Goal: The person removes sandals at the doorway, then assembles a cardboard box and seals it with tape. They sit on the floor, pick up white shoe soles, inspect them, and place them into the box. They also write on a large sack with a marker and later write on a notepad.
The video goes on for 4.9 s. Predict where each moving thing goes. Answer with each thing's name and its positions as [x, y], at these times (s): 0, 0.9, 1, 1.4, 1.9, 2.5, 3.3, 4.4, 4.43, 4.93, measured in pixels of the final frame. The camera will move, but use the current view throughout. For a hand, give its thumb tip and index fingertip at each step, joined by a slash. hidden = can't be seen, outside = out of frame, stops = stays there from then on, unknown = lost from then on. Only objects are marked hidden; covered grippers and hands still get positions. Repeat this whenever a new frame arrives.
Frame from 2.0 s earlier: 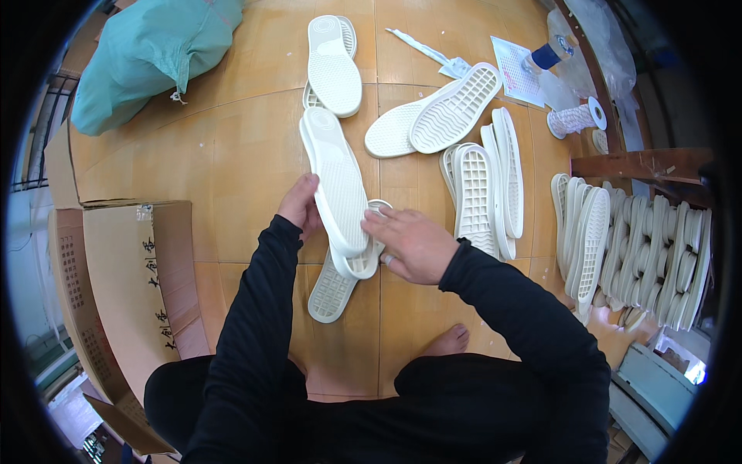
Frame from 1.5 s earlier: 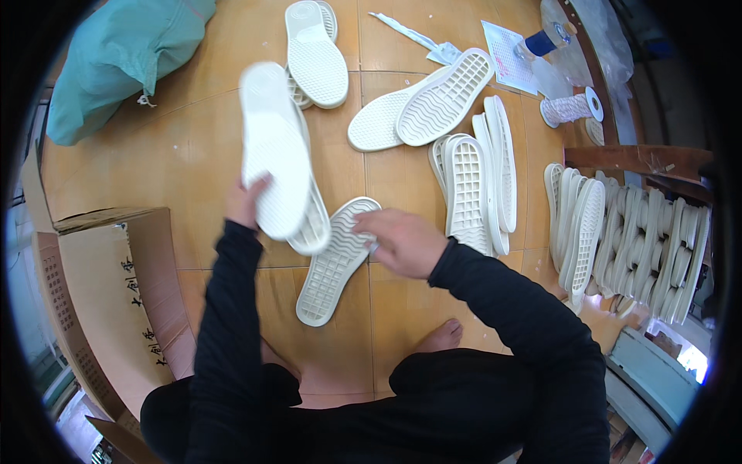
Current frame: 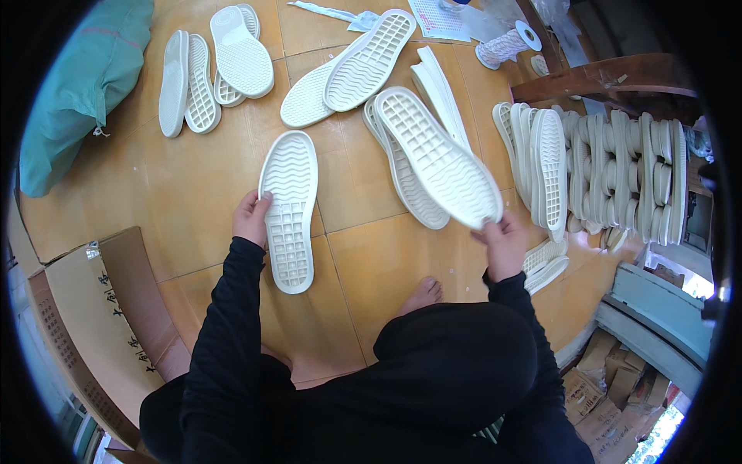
white shoe sole: [173, 84] [173, 84] [173, 84] [173, 84] [173, 84] [173, 84] [173, 74] [189, 82] stops
white shoe sole: [289, 211] [309, 194] [301, 188] [241, 163] [239, 144] [257, 163] [267, 164] [249, 131] [236, 111] [221, 34]
white shoe sole: [438, 157] [371, 168] [361, 163] [288, 120] [349, 68] [293, 192] [243, 208] [239, 189] [228, 168] [208, 27]
left hand: [267, 194]/[271, 191] [332, 162]/[316, 146] [324, 159]/[307, 145] [258, 132]/[239, 127] [196, 138]/[216, 126] [274, 176]/[275, 163] [191, 104]/[155, 100] [237, 172]/[223, 168] [219, 150]/[208, 146] [185, 55]/[158, 59]
right hand: [486, 216]/[484, 210] [343, 56]/[357, 54] [346, 54]/[361, 46] [321, 136]/[318, 129] [368, 86]/[357, 66] [345, 181]/[342, 169] [289, 187]/[319, 201] stops

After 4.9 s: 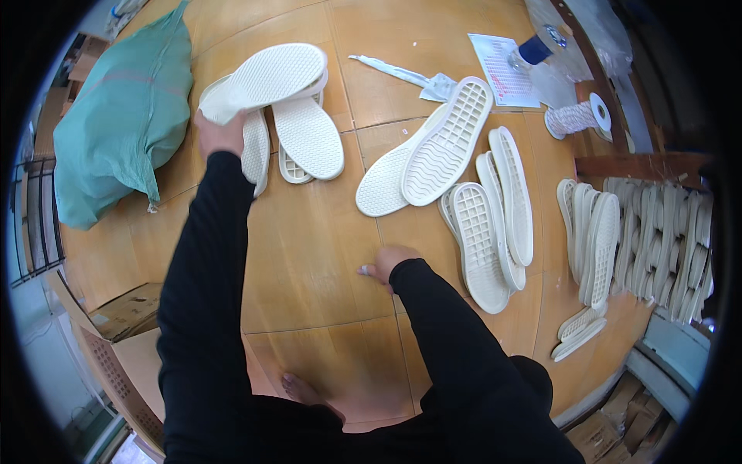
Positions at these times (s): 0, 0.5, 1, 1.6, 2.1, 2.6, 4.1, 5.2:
white shoe sole: [278, 93] [228, 88] stops
white shoe sole: [448, 142] [448, 142] [446, 143] [408, 300] [381, 281] [318, 300] [382, 314] [302, 129]
white shoe sole: [391, 177] [391, 177] [415, 185] [392, 275] [450, 287] [381, 272] [349, 279] [292, 164]
left hand: [240, 114]/[207, 115] [358, 271]/[359, 273] [417, 187]/[374, 177] [269, 235]/[293, 234] [379, 289]/[365, 278] [326, 302]/[326, 287] [319, 277]/[349, 257] [445, 262]/[432, 245]
right hand: [362, 272]/[389, 281] [370, 275]/[388, 272] [486, 274]/[487, 274] [401, 303]/[403, 264] [445, 259]/[446, 242] [407, 274]/[416, 265] [413, 283]/[383, 276] [530, 230]/[545, 226]

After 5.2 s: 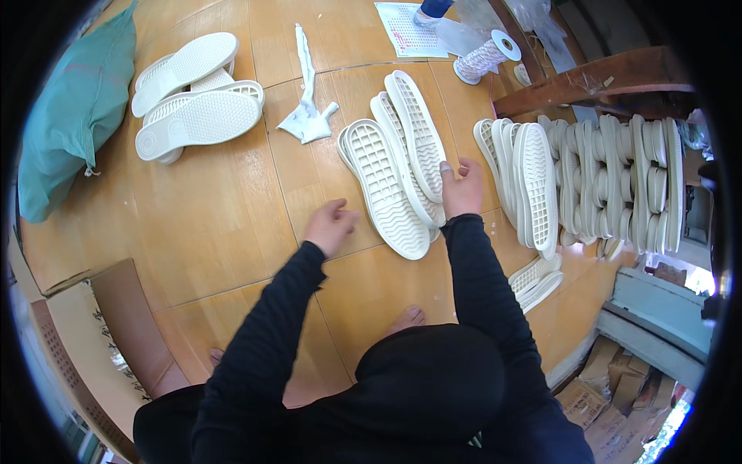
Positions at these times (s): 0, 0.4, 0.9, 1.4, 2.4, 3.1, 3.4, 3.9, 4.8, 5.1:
white shoe sole: [386, 188] [377, 196] [366, 258] [366, 258] [379, 221] [317, 199] [261, 219] [167, 108] stops
white shoe sole: [402, 160] [400, 165] [424, 169] [344, 275] [312, 222] [315, 251] [291, 156] [182, 81] stops
white shoe sole: [417, 135] [417, 135] [432, 122] [369, 133] [369, 133] [369, 133] [369, 133] [369, 133] [358, 236] [276, 217]
white shoe sole: [348, 157] [348, 157] [348, 157] [348, 157] [348, 157] [348, 157] [348, 157] [348, 157] [348, 157] [359, 197]
left hand: [352, 208]/[341, 197] [368, 217]/[356, 206] [396, 307]/[392, 295] [335, 277]/[334, 270] [273, 218]/[298, 217] [296, 225]/[309, 224] [265, 214]/[280, 196] [180, 139]/[162, 118] [329, 207]/[318, 194] [246, 207]/[258, 212]
right hand: [445, 170]/[464, 168] [417, 226]/[420, 228] [478, 227]/[476, 203] [438, 250]/[439, 247] [405, 154]/[398, 143] [373, 180]/[365, 141] [333, 344]/[294, 317] [403, 267]/[405, 255] [405, 186]/[414, 191] [401, 236]/[417, 236]

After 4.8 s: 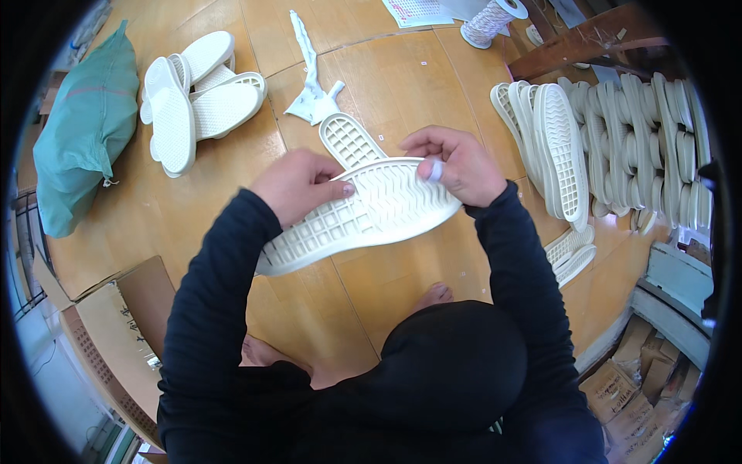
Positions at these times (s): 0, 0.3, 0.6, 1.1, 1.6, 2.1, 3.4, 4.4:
white shoe sole: [357, 213] [285, 200] [264, 178] [278, 185] [298, 186] [320, 270] [221, 99] [221, 99]
white shoe sole: [357, 148] [378, 174] [407, 157] [389, 97] [377, 158] [306, 199] [232, 73] [211, 77]
left hand: [338, 187]/[328, 174] [260, 195]/[272, 198] [240, 183]/[254, 179] [252, 186]/[265, 184] [267, 189]/[278, 181] [279, 203]/[307, 185] [122, 271]/[98, 249] [108, 301]/[113, 313]
right hand: [414, 158]/[427, 163] [424, 210]/[441, 210] [483, 158]/[485, 129] [394, 119]/[408, 103] [416, 137]/[393, 138] [362, 220]/[325, 202] [354, 180]/[354, 147] [225, 103]/[230, 102]

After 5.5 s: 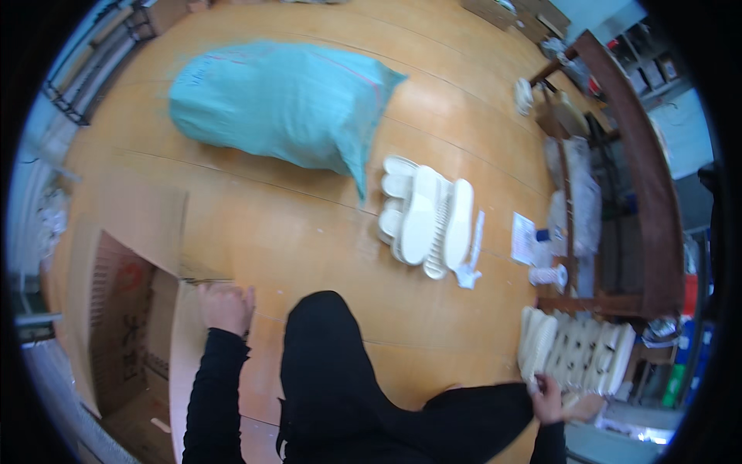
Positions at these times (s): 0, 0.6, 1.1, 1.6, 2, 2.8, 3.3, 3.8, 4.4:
left hand: [250, 288]/[236, 299] [220, 341]/[191, 334] outside outside outside [436, 281]/[408, 261] [382, 182]/[369, 209] [448, 131]/[443, 152] [387, 65]/[365, 62]
right hand: [532, 381]/[538, 376] [525, 344]/[524, 342] outside/[553, 455] [582, 400]/[570, 397] [597, 341]/[591, 347] [604, 193]/[597, 198] [527, 50]/[521, 57] [455, 6]/[455, 12] outside

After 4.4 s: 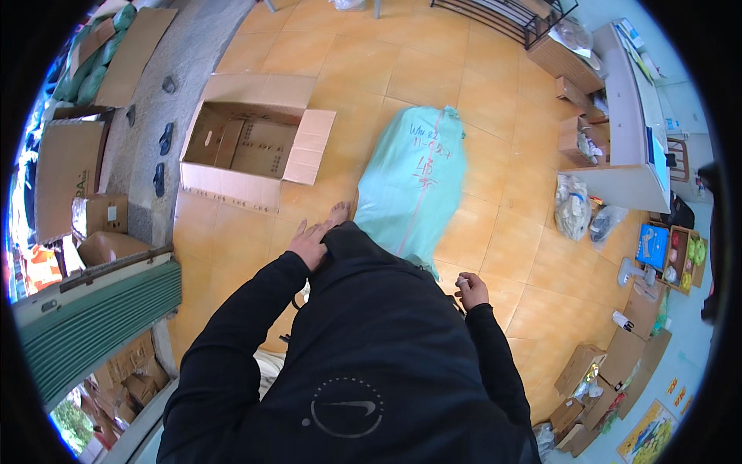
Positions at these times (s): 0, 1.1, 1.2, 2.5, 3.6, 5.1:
blue marker pen: hidden [470, 214] [466, 213] [451, 205] [455, 211] [437, 235]
blue marker cap: hidden [353, 270] [343, 274] [337, 277] hidden [342, 271]
left hand: [319, 251]/[323, 244] [363, 275]/[352, 279] [354, 276]/[342, 275] [343, 279]/[334, 274] unknown
right hand: [460, 280]/[460, 278] [470, 211]/[465, 211] [465, 206]/[462, 207] [444, 199]/[446, 198] [448, 205]/[449, 205] [430, 229]/[434, 225]

